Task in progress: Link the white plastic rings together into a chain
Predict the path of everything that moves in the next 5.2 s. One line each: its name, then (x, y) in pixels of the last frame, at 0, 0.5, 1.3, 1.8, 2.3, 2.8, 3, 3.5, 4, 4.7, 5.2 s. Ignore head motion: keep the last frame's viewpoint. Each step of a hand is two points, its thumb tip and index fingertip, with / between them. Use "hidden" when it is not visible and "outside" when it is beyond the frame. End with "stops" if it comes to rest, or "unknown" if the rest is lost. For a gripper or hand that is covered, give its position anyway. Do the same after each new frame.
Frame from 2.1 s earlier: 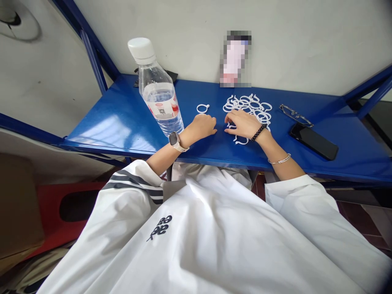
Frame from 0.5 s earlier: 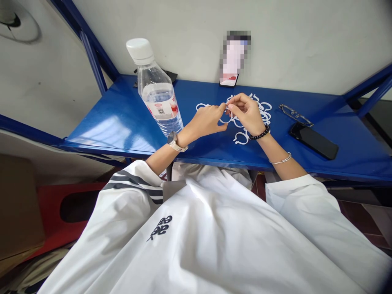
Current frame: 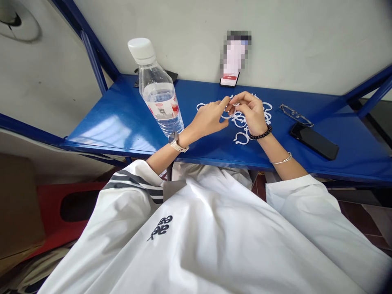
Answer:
left hand: (224, 119)/(230, 108) (227, 119)/(230, 108) (227, 119)/(230, 108) (228, 120)/(231, 106) (227, 122)/(229, 109) (226, 116)/(229, 101) (224, 116)/(229, 101) (236, 110)/(231, 104) (239, 103)/(227, 110) stops
right hand: (233, 98)/(231, 105) (233, 97)/(230, 105) (229, 102)/(227, 104) (230, 102)/(227, 103) (228, 104)/(227, 104) (239, 94)/(236, 100) (237, 96)/(235, 102) (238, 97)/(236, 98) (238, 100)/(235, 100) (235, 103)/(231, 105) (239, 99)/(235, 99)

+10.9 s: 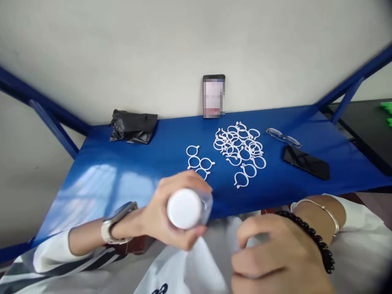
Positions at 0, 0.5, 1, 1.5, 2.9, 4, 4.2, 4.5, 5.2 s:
clear plastic water bottle: (191, 207) (218, 227) (238, 202) (231, 204) stops
left hand: (207, 226)/(213, 194) (228, 226)/(234, 210) (239, 186)/(257, 192) (223, 157)/(228, 156) (215, 138)/(212, 141) (218, 141)/(212, 133) (217, 139)/(213, 134) (216, 139)/(212, 136) (215, 138)/(214, 139)
right hand: outside (239, 179)/(227, 195) (257, 150)/(249, 152) (226, 174)/(219, 161) (213, 134)/(216, 143) (213, 131)/(215, 135) (212, 133)/(216, 136) (213, 132)/(215, 137) (214, 132)/(219, 142)

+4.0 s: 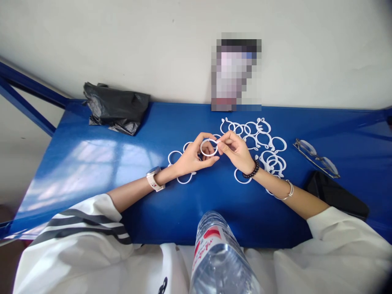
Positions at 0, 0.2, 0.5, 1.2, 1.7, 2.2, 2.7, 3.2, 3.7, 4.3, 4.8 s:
white plastic ring: (209, 148) (208, 148) (208, 148) (209, 151) (208, 149) (197, 137) (189, 134) stops
white plastic ring: hidden hidden hidden hidden hidden (215, 143) (218, 151) (218, 152) (218, 152) (220, 153) (216, 153)
left hand: (221, 158)/(216, 142) (221, 155)/(217, 144) (219, 154)/(215, 146) (218, 154)/(217, 151) (216, 151)/(215, 149) (202, 140)/(204, 130) (194, 139)/(202, 131) (211, 149)/(212, 148) (209, 149)/(213, 147) (212, 155)/(215, 153) (217, 160)/(213, 155)
right hand: (217, 143)/(220, 145) (216, 145)/(221, 147) (216, 144)/(220, 149) (218, 146)/(223, 158) (218, 144)/(218, 155) (216, 146)/(211, 133) (216, 146)/(215, 144) (216, 145)/(214, 146) stops

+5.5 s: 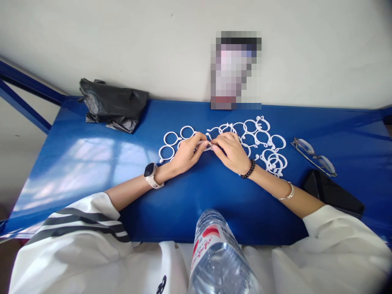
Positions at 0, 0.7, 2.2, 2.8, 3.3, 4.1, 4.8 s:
left hand: (208, 142)/(206, 144) (206, 139)/(205, 143) (212, 153)/(212, 144) stops

